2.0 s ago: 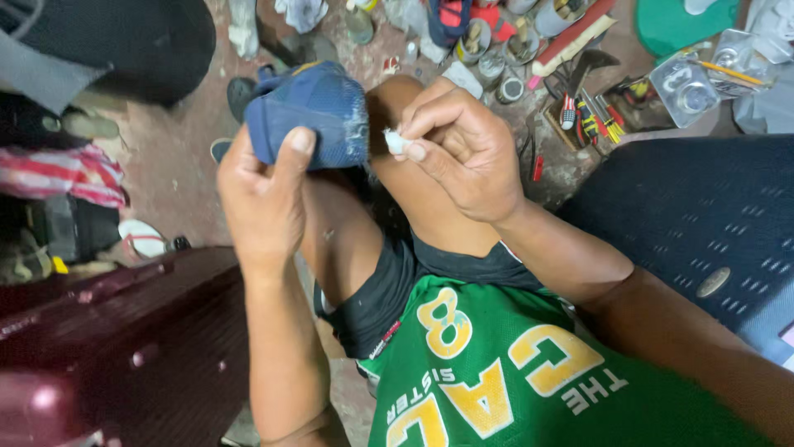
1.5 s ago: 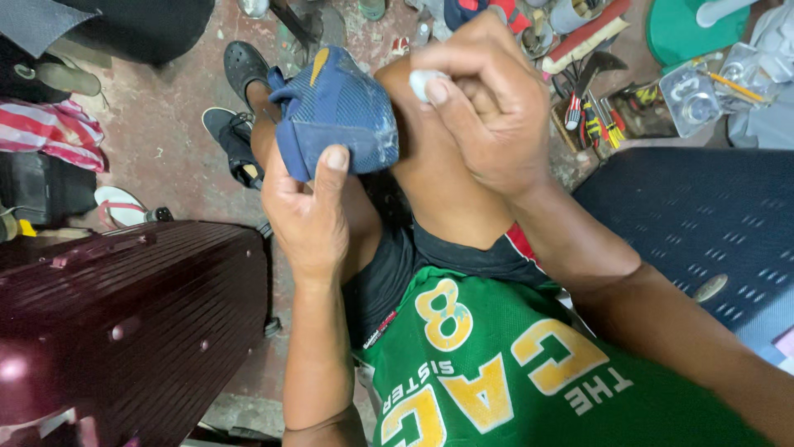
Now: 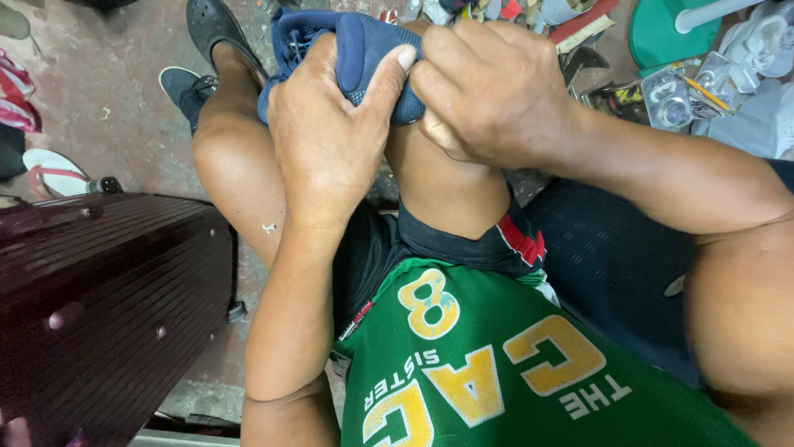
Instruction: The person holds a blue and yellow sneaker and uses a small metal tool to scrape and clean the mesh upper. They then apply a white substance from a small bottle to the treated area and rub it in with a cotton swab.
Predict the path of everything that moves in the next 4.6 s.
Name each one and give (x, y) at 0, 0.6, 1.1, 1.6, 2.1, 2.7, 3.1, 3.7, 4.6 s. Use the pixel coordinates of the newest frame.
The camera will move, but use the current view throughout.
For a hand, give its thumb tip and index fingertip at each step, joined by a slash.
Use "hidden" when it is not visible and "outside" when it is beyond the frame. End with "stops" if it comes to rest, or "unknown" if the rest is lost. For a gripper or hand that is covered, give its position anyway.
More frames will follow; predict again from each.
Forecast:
blue and yellow sneaker: (345, 60) (354, 71) (360, 86) (364, 79) (356, 101) (329, 131) (302, 146) (299, 154) (304, 155)
small white cotton wad: hidden hidden hidden hidden (431, 116) (364, 196) (331, 212) (321, 225) (321, 230)
left hand: (407, 48)/(360, 75) (388, 59)/(361, 68) (380, 89)/(368, 83) (398, 81)/(374, 78) (377, 123)/(358, 113) (305, 199)/(272, 200) (291, 216)/(270, 223) (281, 234)/(262, 235) (283, 233)/(265, 244)
right hand: (430, 111)/(432, 76) (440, 102)/(432, 87) (450, 100)/(454, 75) (438, 118)/(451, 101) (444, 127)/(442, 110) (358, 207)/(358, 173) (330, 225)/(325, 189) (319, 236)/(317, 203) (324, 242)/(318, 207)

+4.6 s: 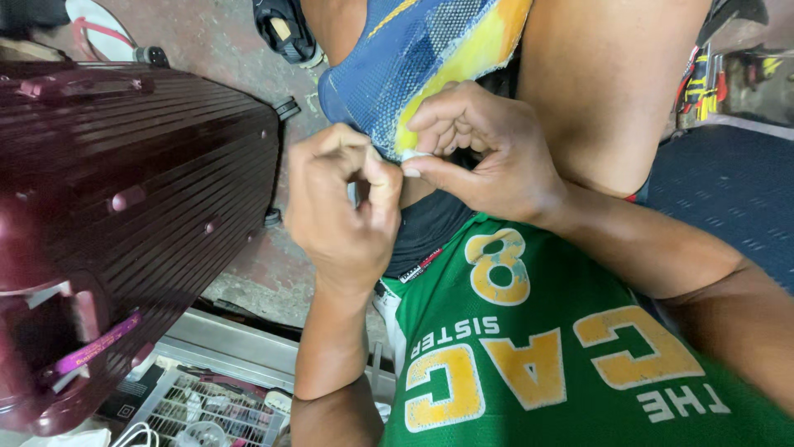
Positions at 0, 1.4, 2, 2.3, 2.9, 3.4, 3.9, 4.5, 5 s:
blue and yellow sneaker: (424, 56) (422, 61) (420, 60) (418, 61) (415, 67) (414, 68) (426, 67) (417, 74) (417, 78)
small white cotton wad: (413, 155) (408, 164) (410, 167) (409, 168) (409, 172) (412, 170) (412, 166) (405, 176) (404, 175)
left hand: (375, 148)/(360, 156) (358, 158)/(347, 144) (357, 159)/(353, 164) (352, 166)/(344, 160) (352, 166)/(335, 168) (353, 167)/(346, 157) (370, 170)/(361, 152) (364, 166)/(348, 163) (360, 168)/(345, 167)
right hand: (411, 170)/(419, 127) (406, 179)/(411, 140) (411, 181)/(414, 139) (412, 183)/(412, 139) (412, 189)/(415, 146) (417, 184)/(421, 146) (412, 180)/(415, 144) (408, 188)/(408, 149) (406, 190)/(406, 152)

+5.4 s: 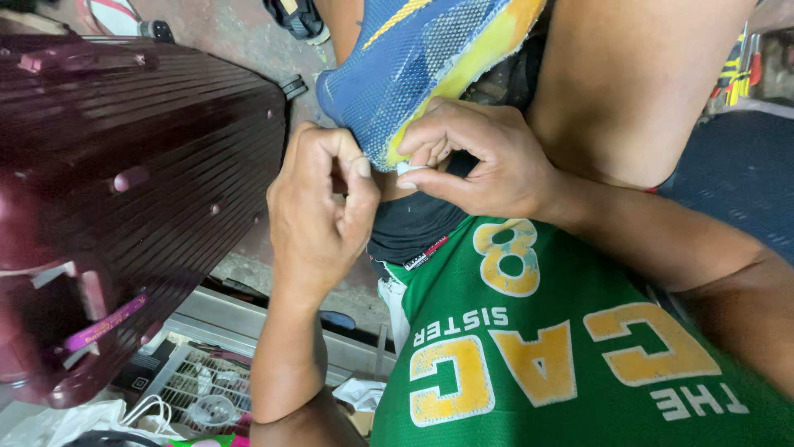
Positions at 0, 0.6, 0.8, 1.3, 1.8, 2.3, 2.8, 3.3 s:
blue and yellow sneaker: (422, 62) (417, 59) (420, 57) (423, 53) (420, 53) (414, 50) (412, 52) (409, 44)
small white cotton wad: (407, 168) (406, 166) (407, 162) (402, 157) (408, 161) (410, 154) (410, 155) (408, 147)
left hand: (360, 160)/(349, 158) (351, 153)/(349, 157) (362, 156)/(349, 157) (368, 149)/(354, 160) (337, 156)/(335, 155) (361, 152)/(344, 151) (359, 151)/(348, 147) (362, 145)/(347, 142)
right hand: (405, 182)/(406, 145) (408, 180)/(410, 141) (412, 176)/(411, 141) (405, 168)/(408, 131) (413, 176)/(410, 143) (412, 164)/(414, 130) (414, 166)/(416, 130) (412, 159)/(413, 122)

